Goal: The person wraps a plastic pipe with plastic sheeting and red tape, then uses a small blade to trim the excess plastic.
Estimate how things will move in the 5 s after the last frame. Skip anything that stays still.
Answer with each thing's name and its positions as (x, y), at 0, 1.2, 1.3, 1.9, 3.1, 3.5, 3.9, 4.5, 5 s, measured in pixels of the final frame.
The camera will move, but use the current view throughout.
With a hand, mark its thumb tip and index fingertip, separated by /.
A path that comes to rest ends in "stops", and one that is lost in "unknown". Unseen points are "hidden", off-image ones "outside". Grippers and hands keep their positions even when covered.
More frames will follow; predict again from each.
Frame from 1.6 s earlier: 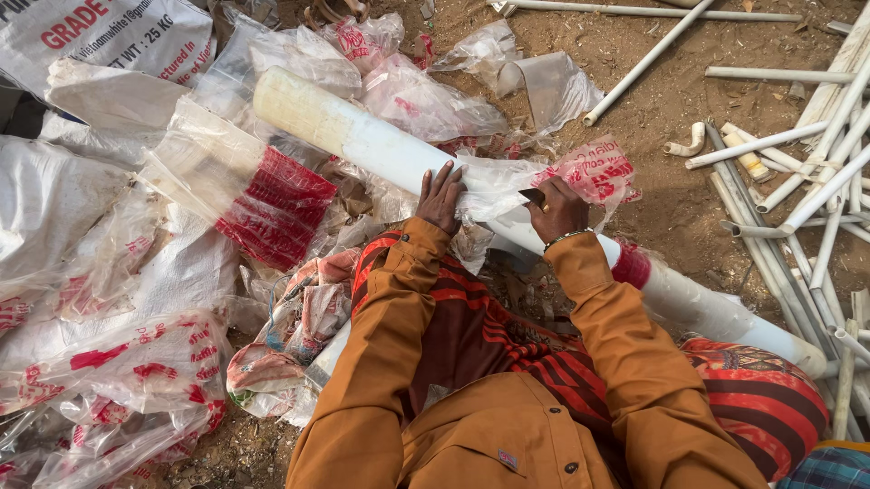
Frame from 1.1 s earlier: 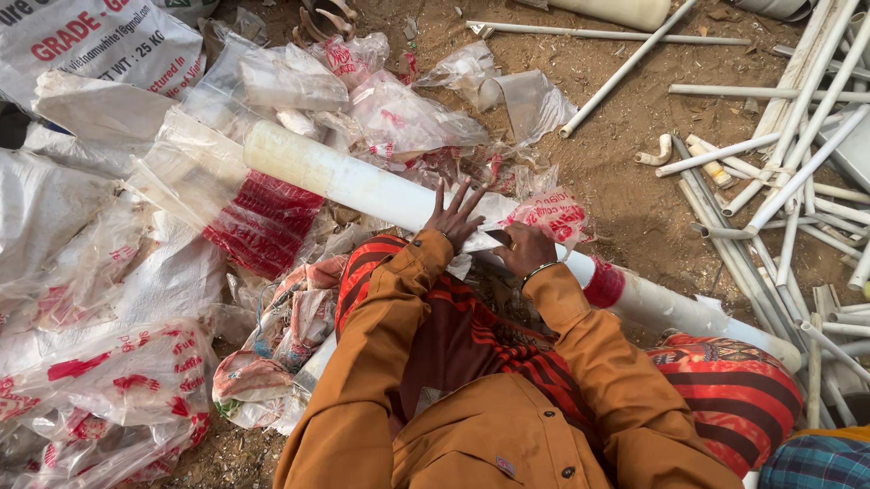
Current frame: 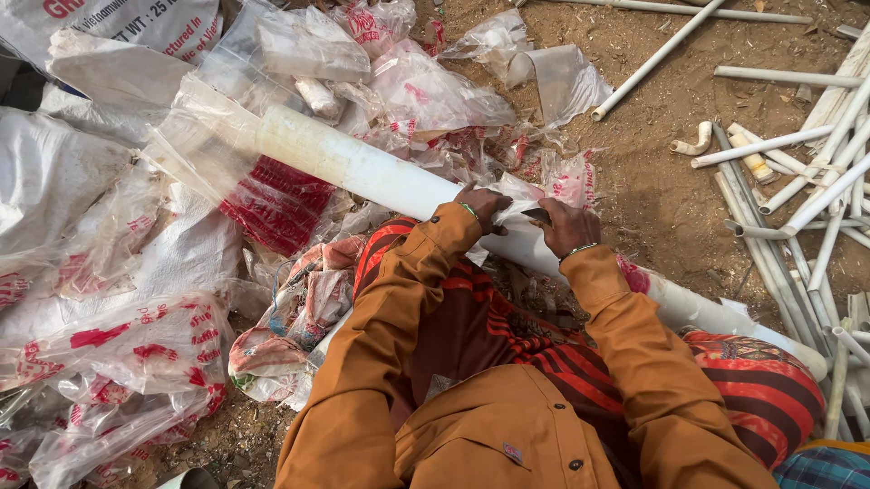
large white plastic pipe with red tape band: (533, 244) (561, 255) (562, 253) (572, 275) (612, 284) (596, 274) (579, 249) (549, 211) (555, 230)
small knife: (538, 215) (693, 147) (668, 164) (600, 211) (814, 311) (642, 293) (624, 274) (583, 224) (609, 248)
clear plastic sheet with red print: (551, 187) (616, 108) (680, 99) (503, 192) (249, 178) stops
left hand: (501, 239)/(512, 203) (443, 218)/(458, 190) (454, 219)/(462, 181) (541, 250)/(509, 194) (479, 249)/(472, 225) (580, 268)/(569, 273) (570, 250)/(555, 245) (518, 219)/(507, 216) (537, 259)/(532, 243)
right hand: (537, 220)/(541, 202) (641, 149)/(667, 133) (728, 142)/(785, 119) (578, 225)/(576, 200) (774, 319)/(786, 306) (631, 326)/(647, 261) (617, 298)/(620, 241) (576, 254)/(575, 207) (597, 271)/(614, 234)

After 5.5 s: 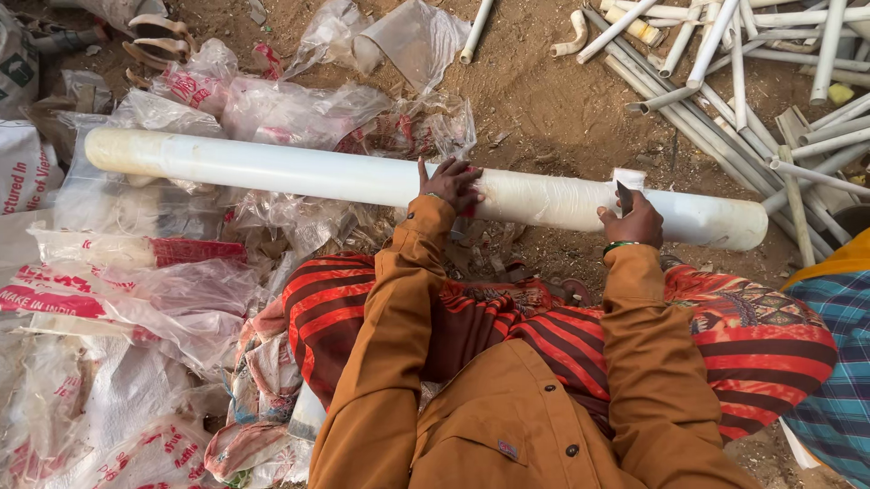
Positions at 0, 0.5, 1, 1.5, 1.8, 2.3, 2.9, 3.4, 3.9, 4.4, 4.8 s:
large white plastic pipe with red tape band: (432, 183) (426, 179) (426, 174) (423, 179) (396, 180) (371, 181) (373, 176) (379, 178) stops
small knife: (624, 198) (501, 210) (593, 198) (537, 208) (483, 190) (469, 176) hidden hidden (496, 175) (552, 188) (520, 180)
left hand: (485, 199)/(480, 171) (477, 166)/(473, 162) (487, 173)/(480, 148) (457, 188)/(451, 156) (440, 215)/(425, 158) (437, 212)/(411, 153) (436, 211)/(411, 150) (438, 210)/(414, 150) (440, 212)/(414, 151) stops
right hand: (599, 211)/(621, 198) (494, 213)/(503, 193) (564, 204)/(576, 201) (539, 208)/(547, 209) (492, 194)/(490, 188) (488, 188)/(482, 178) (460, 175)/(456, 171) (466, 179)/(458, 175) (510, 179)/(511, 177) (565, 197)/(552, 188) (539, 191)/(526, 182)

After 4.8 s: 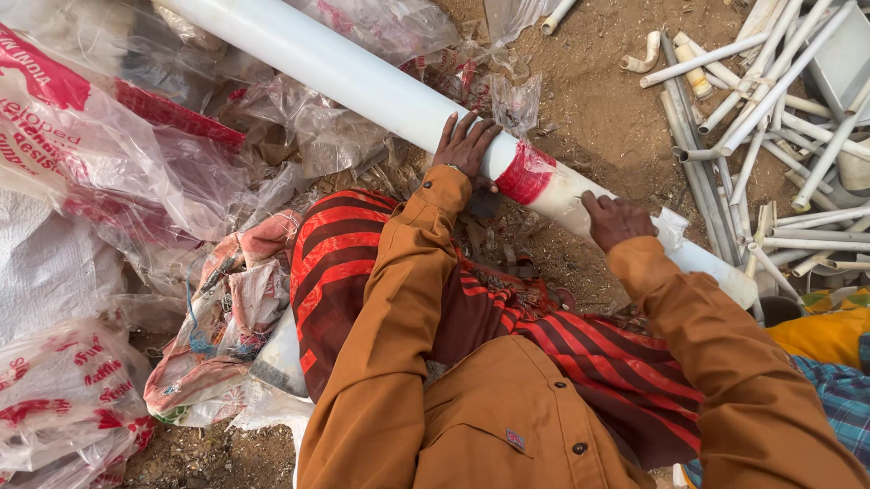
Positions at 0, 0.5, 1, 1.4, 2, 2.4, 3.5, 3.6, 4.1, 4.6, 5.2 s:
small knife: (585, 198) (537, 175) (550, 180) (562, 185) (579, 191) (743, 298) (578, 196) (626, 223) (582, 200) (604, 207) (640, 229)
right hand: (599, 216)/(589, 203) (550, 183)/(540, 173) (558, 197)/(545, 180) (689, 293)/(686, 286) (531, 178)/(531, 168) (681, 276)/(678, 270) (532, 179)/(523, 170) (577, 212)/(569, 201) (535, 182)/(528, 171) (552, 194)/(543, 184) (607, 226)/(598, 212)

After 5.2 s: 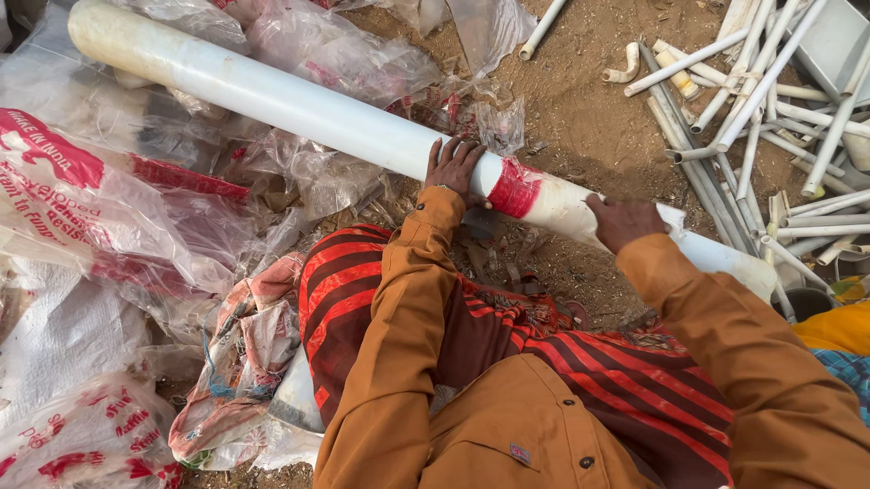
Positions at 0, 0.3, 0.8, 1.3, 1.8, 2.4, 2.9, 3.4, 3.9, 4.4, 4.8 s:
large white plastic pipe with red tape band: (442, 158) (441, 155) (451, 160) (444, 157) (444, 162) (453, 160) (445, 164) (447, 160) (446, 159) (457, 158) (461, 169)
small knife: (641, 218) (663, 227) (575, 194) (704, 246) (662, 231) (639, 221) (574, 203) (705, 257) (758, 294) (604, 212) (650, 233)
left hand: (489, 211)/(484, 143) (491, 213)/(486, 145) (489, 212)/(486, 144) (487, 213)/(483, 145) (489, 212)/(484, 146) (489, 212)/(488, 144) (495, 216)/(490, 148) (491, 215)/(488, 149) (494, 212)/(500, 158) stops
right hand: (606, 219)/(596, 205) (610, 220)/(599, 209) (530, 186)/(522, 180) (645, 239)/(629, 223) (609, 223)/(597, 212) (589, 218)/(577, 205) (526, 192)/(523, 179) (656, 249)/(646, 232) (697, 265)/(698, 262) (559, 202)/(555, 192) (602, 223)/(595, 208)

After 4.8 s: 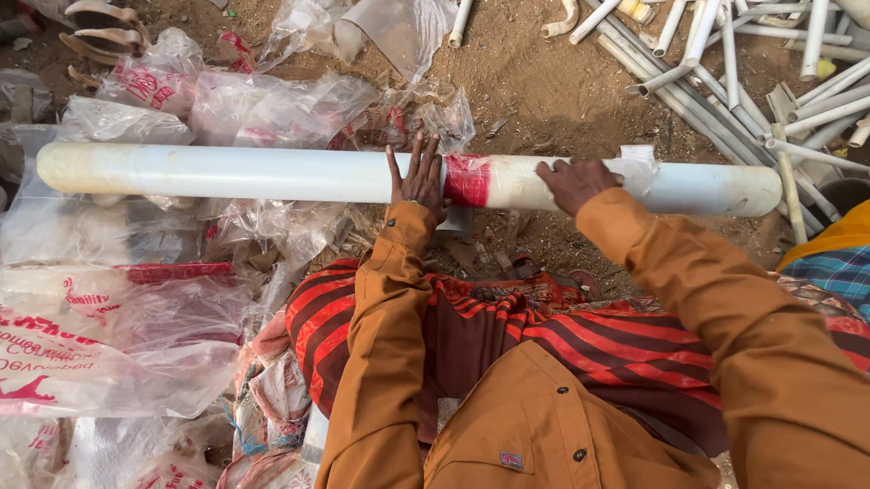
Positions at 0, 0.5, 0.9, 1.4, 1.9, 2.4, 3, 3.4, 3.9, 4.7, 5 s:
large white plastic pipe with red tape band: (405, 178) (400, 178) (415, 178) (408, 185) (395, 183) (401, 188) (419, 179) (430, 192) (437, 171) (440, 180) (433, 178)
small knife: (614, 179) (683, 201) (516, 168) (558, 195) (449, 177) (474, 145) (609, 262) (565, 254) (555, 225) (506, 239) (506, 239)
short grey pipe piece: (455, 219) (455, 219) (455, 219) (455, 219) (455, 219) (455, 219) (455, 219) (455, 219) (455, 219) (501, 205) (518, 187)
left hand: (448, 204)/(434, 151) (451, 199)/(442, 150) (447, 203)/(439, 153) (444, 216)/(438, 163) (440, 200)/(423, 169) (439, 191)/(429, 180) (424, 219)/(420, 153) (398, 218)/(409, 164) (392, 194)/(401, 139) (405, 214)/(409, 155) (403, 219)/(402, 158)
right hand: (563, 185)/(552, 172) (617, 201)/(612, 192) (468, 169)/(459, 164) (561, 201)/(564, 189) (453, 186)/(446, 168) (463, 151)/(478, 155) (633, 212)/(624, 221) (583, 205)/(569, 215) (575, 171)/(563, 178) (495, 204)/(510, 197) (508, 194)/(514, 194)

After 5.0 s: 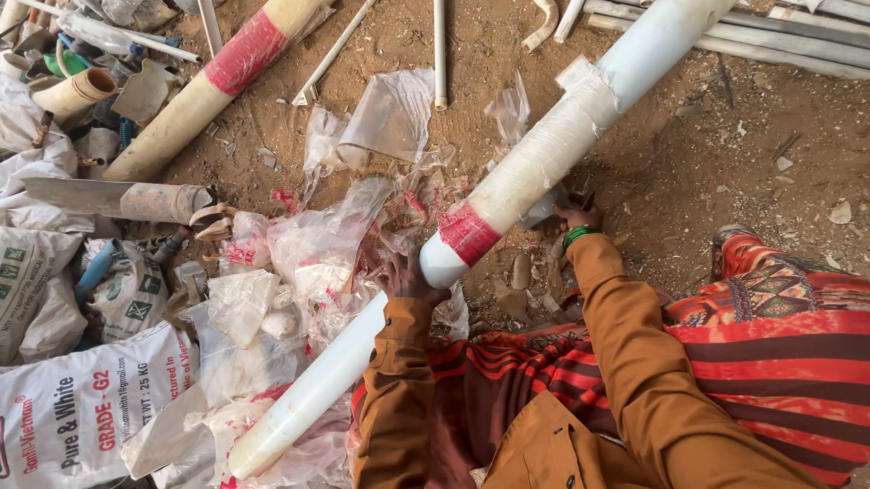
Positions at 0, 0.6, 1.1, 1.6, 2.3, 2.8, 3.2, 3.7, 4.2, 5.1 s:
large white plastic pipe with red tape band: (455, 246) (455, 254) (437, 254) (440, 250) (435, 251) (428, 256) (427, 261) (425, 261) (427, 259) (421, 251)
small knife: (555, 272) (555, 272) (555, 272) (557, 257) (569, 138) (558, 174) (578, 137) (536, 211) (547, 179) (566, 123)
short grey pipe piece: (544, 208) (551, 213) (526, 184) stops
left hand: (447, 294)/(419, 245) (440, 299)/(418, 249) (441, 302)/(405, 257) (432, 314)/(383, 282) (428, 301)/(381, 279) (430, 301)/(381, 271) (458, 273)/(414, 234) (455, 270)/(413, 233) (455, 266)/(412, 229) (528, 174)/(495, 121)
right hand: (554, 204)/(564, 199) (562, 198)/(566, 190) (568, 187)/(583, 180) (549, 223)/(543, 232) (564, 104)/(560, 111) (555, 134)/(547, 142) (578, 104)/(571, 113) (523, 170)/(519, 178) (546, 156)/(539, 153) (571, 102)/(566, 106)

